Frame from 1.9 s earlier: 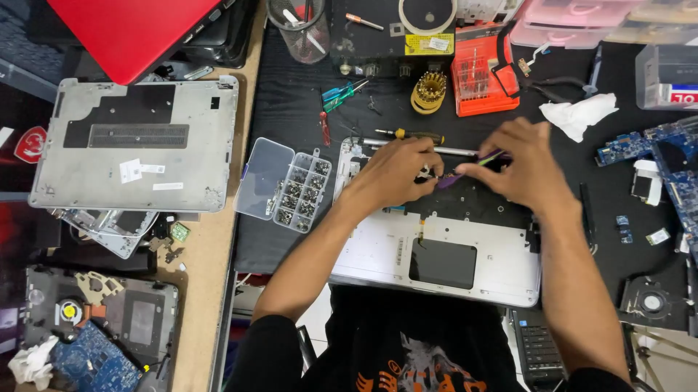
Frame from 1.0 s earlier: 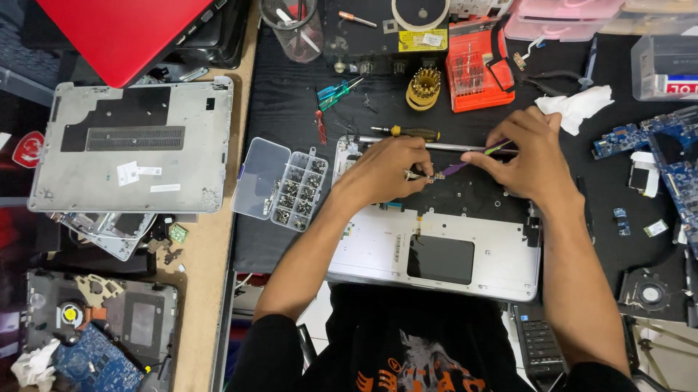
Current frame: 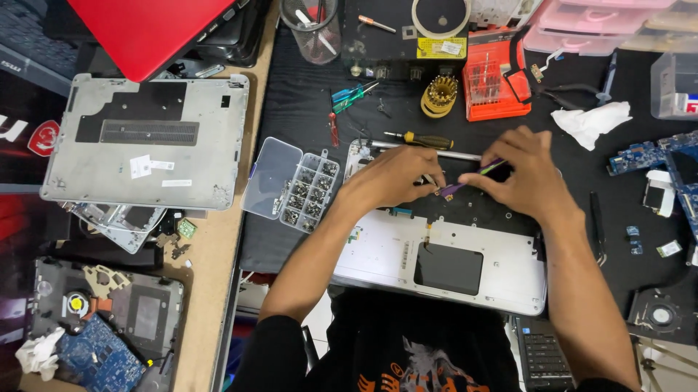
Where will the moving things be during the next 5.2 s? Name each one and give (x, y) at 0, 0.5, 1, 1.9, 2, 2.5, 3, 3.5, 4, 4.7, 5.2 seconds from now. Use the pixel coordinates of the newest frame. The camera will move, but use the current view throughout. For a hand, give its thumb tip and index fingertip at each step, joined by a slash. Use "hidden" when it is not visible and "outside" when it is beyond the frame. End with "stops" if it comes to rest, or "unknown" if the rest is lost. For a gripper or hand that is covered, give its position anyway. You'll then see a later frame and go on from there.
purple and green toothbrush: (477, 175) (480, 172) (476, 173) (502, 153) (506, 149) (498, 154) (495, 156) (480, 168) (479, 169) (514, 154) (479, 169)
small circuit board with white ribbon cable: (430, 180) (434, 173) (426, 170) (462, 169) (461, 168) (452, 153) (447, 176) (435, 178) (439, 177) (464, 178) (442, 179)
left hand: (435, 189)/(443, 188) (438, 178)/(457, 164) (436, 175)/(448, 158) (455, 187)/(451, 172) (462, 198)/(452, 181) (447, 188)/(449, 182) (448, 190)/(453, 182) (434, 188)/(448, 169) (433, 187)/(449, 168) (435, 185)/(439, 179) (431, 188)/(434, 181)
right hand: (462, 183)/(487, 170) (467, 177)/(493, 168) (463, 178)/(490, 168) (489, 149)/(519, 148) (495, 144)/(524, 145) (489, 151)/(518, 151) (482, 153)/(512, 152) (467, 167)/(496, 162) (463, 169)/(494, 165) (502, 154)/(530, 150) (466, 168)/(496, 164)

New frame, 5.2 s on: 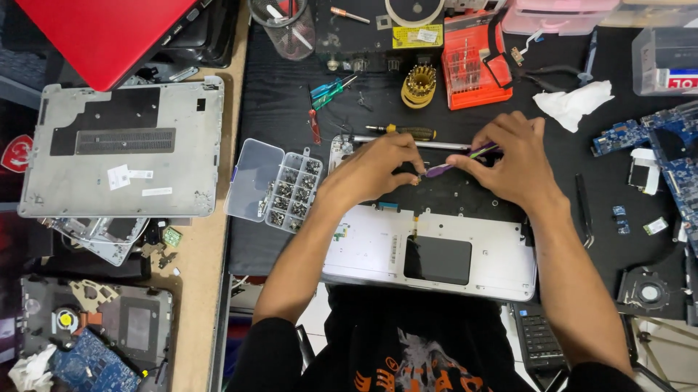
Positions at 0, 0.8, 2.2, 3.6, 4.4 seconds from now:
small circuit board with white ribbon cable: (425, 171) (439, 162) (423, 159) stops
right hand: (450, 159)/(479, 152) (446, 161)/(476, 153) (456, 176)/(473, 155) (447, 166)/(467, 160) (455, 164)/(472, 155)

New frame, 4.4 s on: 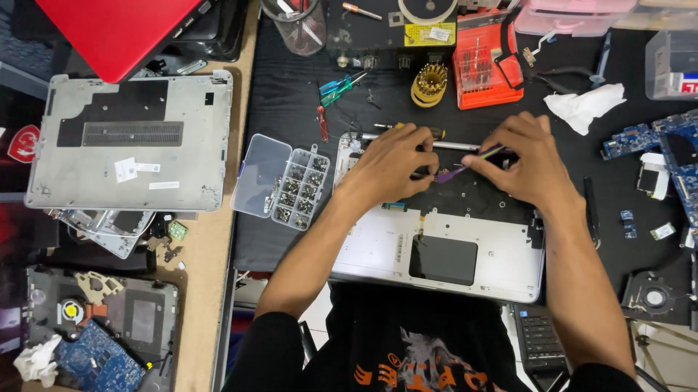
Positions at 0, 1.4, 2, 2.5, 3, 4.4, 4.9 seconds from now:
purple and green toothbrush: (471, 163) (486, 150) (474, 157) (474, 162) (474, 160) (471, 169) (461, 176)
small circuit board with white ribbon cable: (428, 158) (435, 165) (433, 168) (432, 170) hidden (432, 178) (428, 177)
left hand: (432, 173)/(428, 172) (430, 182)/(420, 177) (431, 182)/(419, 176) (425, 179)/(419, 173) (428, 182)/(420, 181) (435, 185)/(431, 190) (433, 190)/(428, 193)
right hand: (465, 164)/(482, 154) (478, 147)/(500, 143) (466, 155)/(487, 149) (469, 163)/(485, 152) (471, 160)/(488, 150) (463, 171)/(480, 161) (456, 182)/(470, 168)

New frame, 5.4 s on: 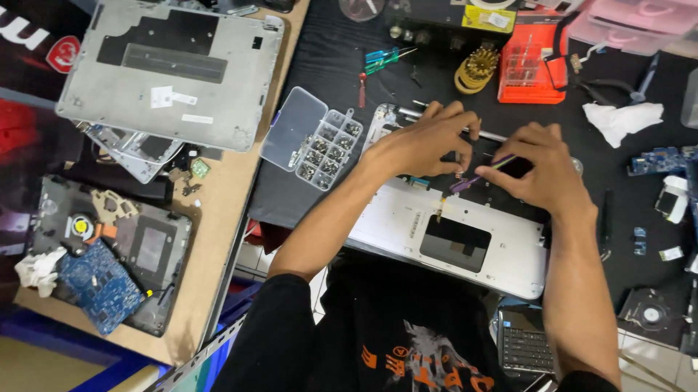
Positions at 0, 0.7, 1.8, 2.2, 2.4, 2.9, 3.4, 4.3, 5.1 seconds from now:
purple and green toothbrush: (486, 171) (504, 162) (487, 165) (497, 162) (495, 162) (508, 159) (506, 161) (518, 161) (512, 156)
right hand: (478, 173)/(494, 164) (496, 158)/(518, 154) (479, 163)/(501, 159) (486, 159)/(510, 156) (481, 159)/(504, 158) (500, 154)/(521, 153) (497, 158)/(519, 154) (515, 153)/(537, 152) (503, 150)/(525, 151)

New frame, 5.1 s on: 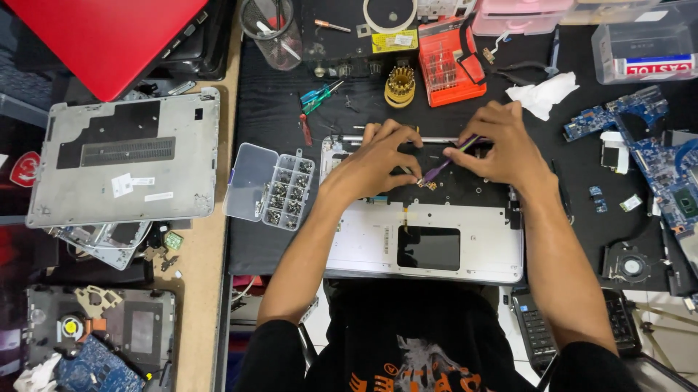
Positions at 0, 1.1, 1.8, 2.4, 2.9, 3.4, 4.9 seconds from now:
purple and green toothbrush: (454, 155) (456, 166) (453, 156) (457, 162) (485, 122) (486, 138) (466, 130)
small circuit board with white ribbon cable: (414, 176) (415, 160) (425, 135) (413, 116) (423, 115) (406, 148) (406, 139)
left hand: (414, 182)/(414, 178) (420, 168)/(416, 165) (434, 141)/(435, 129) (425, 129)/(413, 106) (425, 142)/(422, 121) (424, 144)/(429, 141) (422, 140)/(426, 129)
right hand: (444, 151)/(464, 147) (431, 169)/(438, 161) (432, 136)/(442, 138) (431, 151)/(430, 139) (459, 135)/(463, 117) (443, 150)/(445, 146) (457, 124)/(480, 123)

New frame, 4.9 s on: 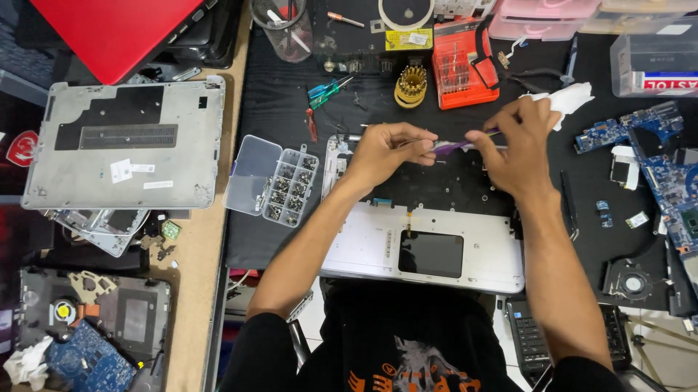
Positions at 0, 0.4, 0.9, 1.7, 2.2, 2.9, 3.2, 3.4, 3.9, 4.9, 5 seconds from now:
purple and green toothbrush: (476, 139) (475, 140) (477, 141) (467, 152) (468, 157) (470, 153) (471, 151) (463, 151) (462, 143) (390, 148) (376, 147)
small circuit board with white ribbon cable: (414, 145) (416, 145) (417, 148) (415, 153) (414, 155) (482, 148) (592, 172) (607, 173) (644, 171) (553, 159) (553, 159)
left hand: (430, 147)/(435, 137) (430, 148)/(435, 139) (429, 151)/(434, 144) (430, 159)/(436, 151) (433, 161)/(439, 155) (497, 158)/(504, 145) (615, 183)/(619, 181) (618, 186)/(615, 186) (631, 183)/(642, 180) (339, 129)/(341, 126) (339, 129)/(343, 125)
right hand: (467, 133)/(490, 133) (468, 134)/(492, 132) (472, 132)/(495, 132) (458, 143)/(475, 140) (453, 151)/(474, 147) (462, 149)/(474, 145) (452, 145)/(481, 142) (448, 146)/(476, 143) (454, 137)/(474, 137) (395, 146)/(412, 148) (379, 144)/(395, 146)

